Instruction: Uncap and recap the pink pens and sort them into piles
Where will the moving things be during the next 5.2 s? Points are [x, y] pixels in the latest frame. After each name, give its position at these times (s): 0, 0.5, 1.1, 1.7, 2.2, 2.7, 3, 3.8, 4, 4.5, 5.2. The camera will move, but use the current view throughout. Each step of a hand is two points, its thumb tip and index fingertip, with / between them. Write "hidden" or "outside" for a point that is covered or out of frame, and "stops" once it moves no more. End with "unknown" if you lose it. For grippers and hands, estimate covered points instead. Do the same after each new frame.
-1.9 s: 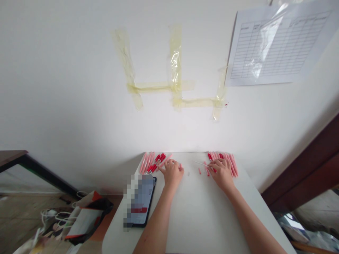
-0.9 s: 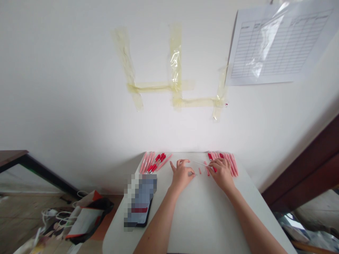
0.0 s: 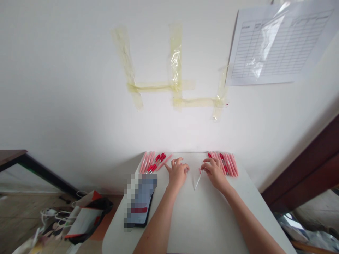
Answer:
white pen ink refill: [198, 181] [197, 179] [195, 175] [198, 173] [201, 176] [199, 174] [199, 174] [198, 177] [197, 178] [197, 172] [198, 170]
left hand: [185, 171]/[189, 171] [185, 171]/[189, 171] [186, 171]/[189, 171] [184, 171]/[187, 167] [182, 169]/[182, 169] [184, 171]/[183, 171] [187, 171]/[185, 171] [188, 172]/[187, 173] [188, 173]/[187, 174] [188, 173]/[188, 173] [190, 173]/[191, 173]
right hand: [205, 168]/[202, 170] [200, 166]/[196, 168] [197, 163]/[193, 165] [199, 164]/[195, 162] [208, 169]/[205, 165] [209, 168]/[206, 166] [209, 169]/[206, 167] [203, 172]/[197, 176] [202, 172]/[197, 175] [204, 171]/[198, 170] [206, 170]/[201, 170]

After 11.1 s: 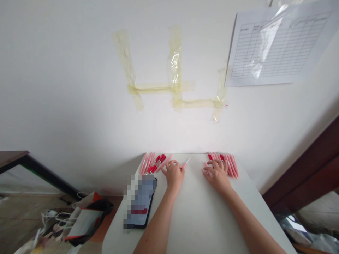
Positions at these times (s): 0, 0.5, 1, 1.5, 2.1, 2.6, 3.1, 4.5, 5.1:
small pink pen clicker piece: [203, 171] [200, 172] [196, 174] [195, 175] [196, 175] [198, 177] [197, 171] [197, 171] hidden
left hand: [182, 167]/[182, 169] [184, 169]/[183, 169] [187, 169]/[186, 167] [196, 175]/[194, 175] [197, 175]/[196, 177] [198, 178]/[195, 178] [195, 173]/[195, 172] [198, 173]/[199, 172] [194, 171]/[196, 171]
right hand: [205, 171]/[204, 169] [204, 172]/[203, 170] [206, 171]/[204, 170] [206, 171]/[204, 170] [206, 171]/[204, 172] [207, 169]/[202, 166] [206, 169]/[205, 168] [202, 172]/[201, 168] [209, 168]/[206, 162]

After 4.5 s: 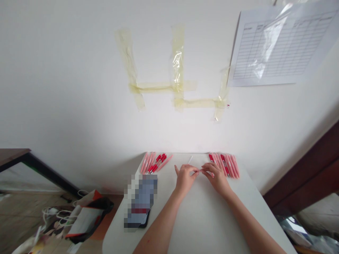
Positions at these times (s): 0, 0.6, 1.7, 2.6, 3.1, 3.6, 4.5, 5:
pink pen barrel: [203, 170] [208, 167] [206, 169] [203, 170] [202, 171] [205, 169] [208, 167] [211, 164]
small red pen button: hidden hidden [202, 171] [200, 170] [200, 170] [203, 165] [207, 163] [207, 161]
left hand: [199, 173]/[200, 172] [195, 171]/[197, 171] [193, 169]/[193, 169] [194, 170]/[195, 170] [195, 170]/[198, 167] [188, 170]/[189, 165] [185, 169]/[187, 167] [189, 166]/[189, 166]
right hand: [203, 172]/[202, 168] [210, 168]/[207, 163] [206, 170]/[203, 170] [205, 172]/[202, 169] [203, 174]/[200, 171] [205, 171]/[204, 168] [209, 167]/[208, 165] [211, 166]/[209, 163]

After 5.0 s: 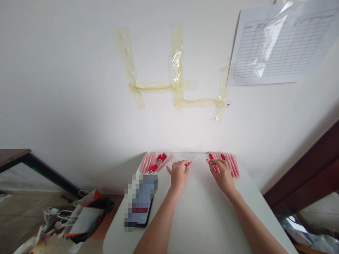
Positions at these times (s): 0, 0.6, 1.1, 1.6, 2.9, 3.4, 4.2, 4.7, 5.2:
pink pen barrel: [211, 164] [210, 164] [208, 165] [204, 167] [202, 170] [203, 167] stops
pink pen grip section: [189, 164] [190, 165] [191, 165] [194, 167] stops
white pen ink refill: [195, 159] [199, 163] [199, 165] hidden hidden hidden hidden hidden hidden
right hand: [211, 166]/[210, 162] [210, 167]/[208, 162] [210, 167]/[207, 163] [207, 168]/[204, 166] [206, 170]/[206, 170] [205, 170]/[206, 166] [208, 168]/[209, 170] [207, 169]/[208, 164] [208, 168]/[209, 164]

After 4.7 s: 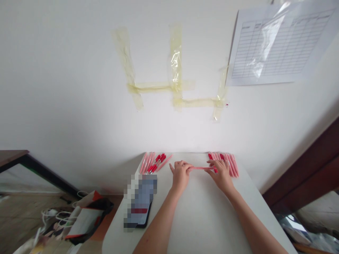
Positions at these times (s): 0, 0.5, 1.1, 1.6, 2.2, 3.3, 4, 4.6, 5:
pink pen barrel: [202, 168] [202, 167] [202, 169] [202, 168] [202, 167] [207, 161] [218, 172] stops
pink pen grip section: [193, 168] [193, 167] [193, 169] [193, 168] [193, 168] [198, 163] [212, 176] stops
right hand: [206, 169]/[208, 164] [207, 168]/[208, 164] [208, 167]/[210, 170] [206, 168]/[207, 166] [208, 167]/[208, 166] [219, 160]/[217, 161] [231, 160]/[230, 164] [231, 160]/[229, 163] [232, 159]/[228, 160]

